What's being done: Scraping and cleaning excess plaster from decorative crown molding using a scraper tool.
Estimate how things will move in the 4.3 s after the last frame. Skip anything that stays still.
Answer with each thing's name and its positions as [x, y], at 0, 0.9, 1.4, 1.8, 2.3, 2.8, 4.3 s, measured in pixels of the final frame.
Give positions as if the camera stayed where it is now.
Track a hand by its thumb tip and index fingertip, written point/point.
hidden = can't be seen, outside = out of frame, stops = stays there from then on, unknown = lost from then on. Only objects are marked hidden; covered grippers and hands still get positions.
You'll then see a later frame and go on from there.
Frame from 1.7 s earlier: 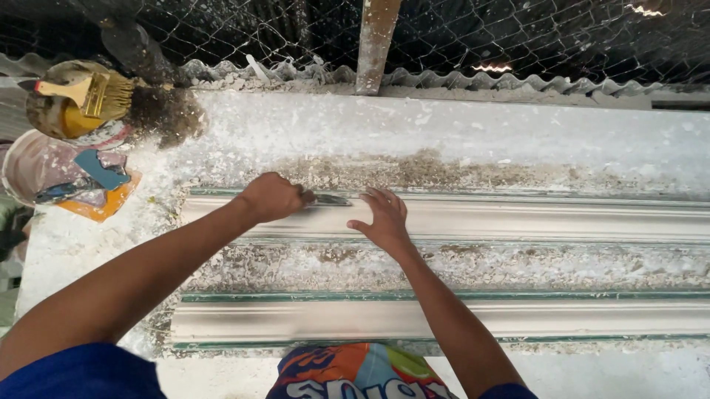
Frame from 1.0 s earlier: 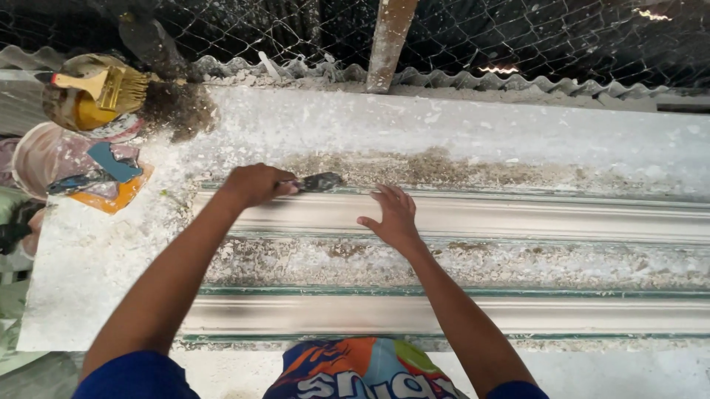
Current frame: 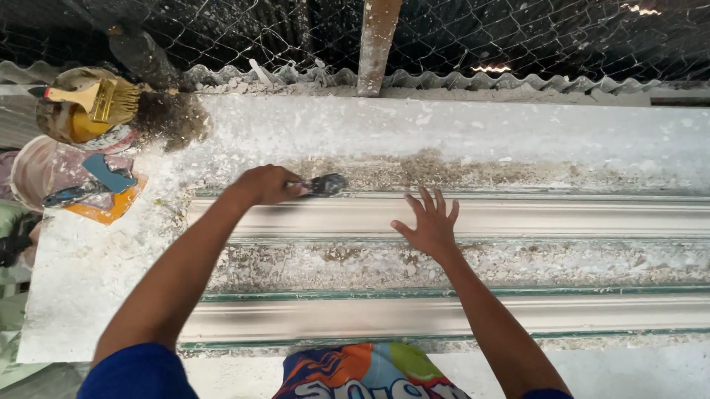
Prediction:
small metal scraper: [315, 186] [337, 197] [350, 199] [352, 200] [373, 200] [339, 190] [359, 188]
left hand: [301, 190]/[302, 187] [302, 197]/[312, 200] [320, 202]/[331, 201] [323, 204]/[329, 204] [388, 218]/[378, 209] [324, 197]/[332, 187] [340, 191]/[348, 191]
right hand: [394, 221]/[407, 197] [397, 222]/[410, 196] [396, 222]/[407, 196] [398, 221]/[409, 194] [413, 226]/[417, 191] [431, 217]/[456, 193] [429, 220]/[454, 193]

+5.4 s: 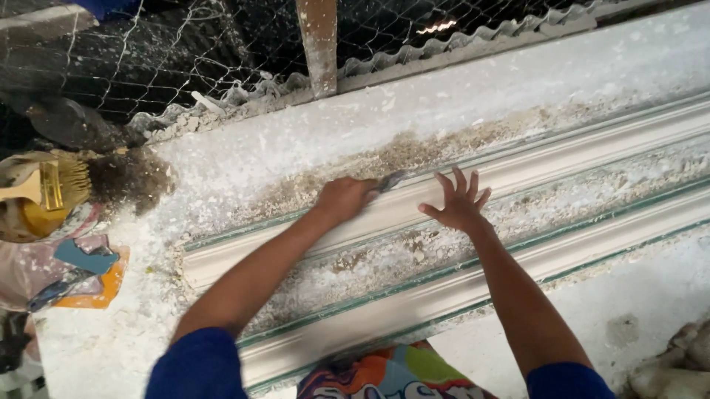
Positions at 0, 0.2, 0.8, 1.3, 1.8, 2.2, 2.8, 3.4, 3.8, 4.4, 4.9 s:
small metal scraper: [383, 183] [374, 188] [373, 202] [403, 186] [377, 184] [381, 184] [421, 178] [446, 178] [455, 173] [468, 169] [373, 181]
left hand: [374, 196]/[380, 190] [363, 198]/[371, 191] [350, 214]/[359, 206] [378, 195]/[377, 202] [367, 192]/[361, 183] [375, 192]/[370, 182] [404, 186]/[403, 182] [419, 188]/[424, 187] [432, 178]/[437, 177] [447, 177]/[443, 186] [362, 189]/[355, 184]
right hand: [419, 204]/[437, 172] [420, 204]/[436, 171] [423, 203]/[440, 173] [431, 202]/[444, 169] [509, 173]/[511, 171] [502, 182]/[516, 152] [499, 181]/[512, 150] [500, 179]/[514, 148] [496, 180]/[511, 148] stops

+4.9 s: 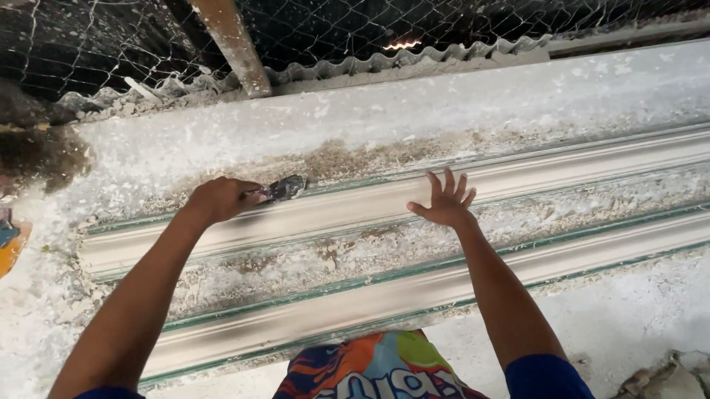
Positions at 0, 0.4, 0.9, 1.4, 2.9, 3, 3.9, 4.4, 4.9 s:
small metal scraper: [276, 191] [377, 180] [326, 181] [342, 179] [397, 179] [388, 179] [423, 167] [336, 171] [398, 165]
left hand: [259, 197]/[259, 192] [366, 195]/[364, 189] [314, 187]/[312, 182] [330, 187]/[327, 180] [372, 187]/[374, 190] [363, 186]/[368, 186] [399, 171]/[403, 171] [325, 177]/[319, 174] [386, 172]/[385, 168]
right hand: [408, 203]/[429, 172] [408, 200]/[428, 170] [405, 200]/[426, 169] [407, 200]/[428, 170] [440, 195]/[454, 163] [438, 195]/[453, 164] [443, 190]/[461, 157] [485, 186]/[504, 152] [486, 184]/[503, 151]

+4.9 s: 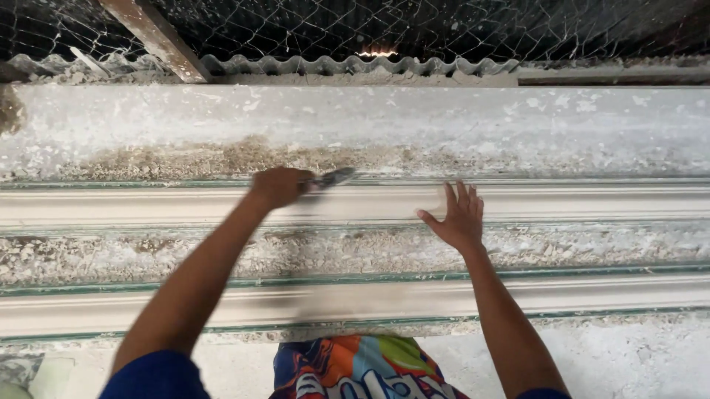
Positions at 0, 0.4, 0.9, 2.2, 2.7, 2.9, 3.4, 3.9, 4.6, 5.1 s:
small metal scraper: [325, 181] [346, 174] [344, 190] [310, 184] [329, 167] [367, 169] [390, 171] [361, 179] [409, 188] [408, 185]
left hand: [309, 186]/[313, 181] [324, 178]/[325, 175] [312, 195]/[328, 185] [294, 194]/[295, 185] [313, 171]/[313, 167] [355, 178]/[350, 175] [379, 179]/[369, 175] [343, 191]/[344, 181] [384, 190]/[390, 186] [379, 186]/[386, 184]
right hand: [419, 214]/[446, 183] [416, 211]/[443, 180] [419, 222]/[441, 184] [416, 220]/[440, 183] [437, 222]/[459, 197] [453, 222]/[457, 214] [502, 211]/[504, 199] [510, 206]/[525, 185] [517, 194]/[523, 179] [520, 189]/[524, 174]

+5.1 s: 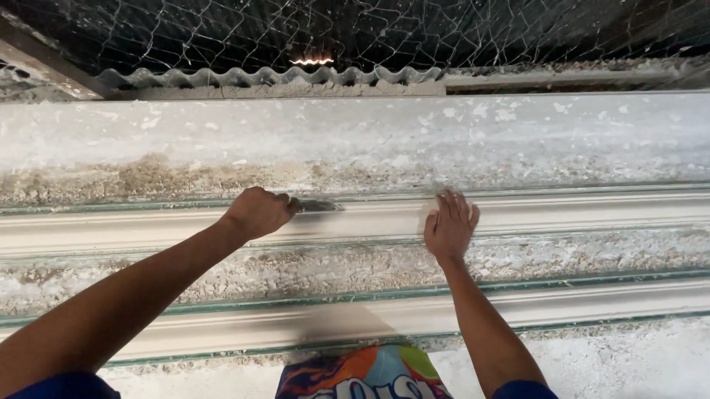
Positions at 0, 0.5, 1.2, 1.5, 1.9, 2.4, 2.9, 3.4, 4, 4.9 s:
small metal scraper: [311, 205] [340, 203] [307, 193] [268, 191] [270, 196] [293, 194] [385, 188] [351, 184] [357, 210] [415, 208]
left hand: [275, 207]/[287, 205] [308, 204]/[314, 210] [291, 201]/[290, 194] [247, 195]/[246, 190] [250, 204]/[249, 200] [277, 199]/[276, 195] [370, 198]/[363, 193] [337, 192]/[333, 190] [325, 216]/[337, 212] [389, 210]/[390, 214]
right hand: [432, 209]/[437, 194] [431, 207]/[434, 193] [429, 206]/[431, 192] [429, 206]/[432, 191] [429, 208]/[432, 192] [431, 206]/[434, 193] [430, 205]/[435, 191] [418, 206]/[430, 184] [431, 225]/[459, 197] [434, 224]/[459, 196]

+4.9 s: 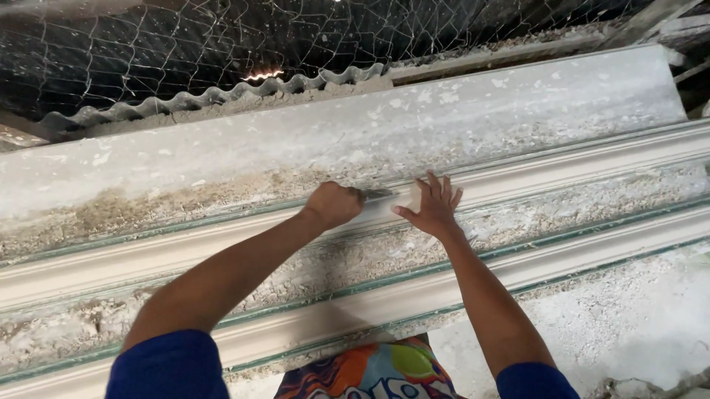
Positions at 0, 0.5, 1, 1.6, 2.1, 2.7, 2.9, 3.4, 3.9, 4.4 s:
small metal scraper: [371, 195] [376, 192] [368, 192] [308, 190] [361, 190] [413, 176] [370, 191] [382, 190] [421, 184] [425, 182]
left hand: [345, 200]/[348, 205] [348, 192]/[348, 200] [338, 194]/[338, 203] [293, 199]/[291, 192] [349, 198]/[349, 192] [398, 186]/[399, 177] [346, 204]/[352, 196] [357, 196]/[365, 194] [398, 186]/[403, 187] [400, 187]/[404, 189]
right hand: [395, 208]/[416, 179] [399, 211]/[419, 182] [405, 217]/[426, 180] [461, 200]/[454, 192] [490, 189]/[483, 182] [479, 193]/[492, 164] stops

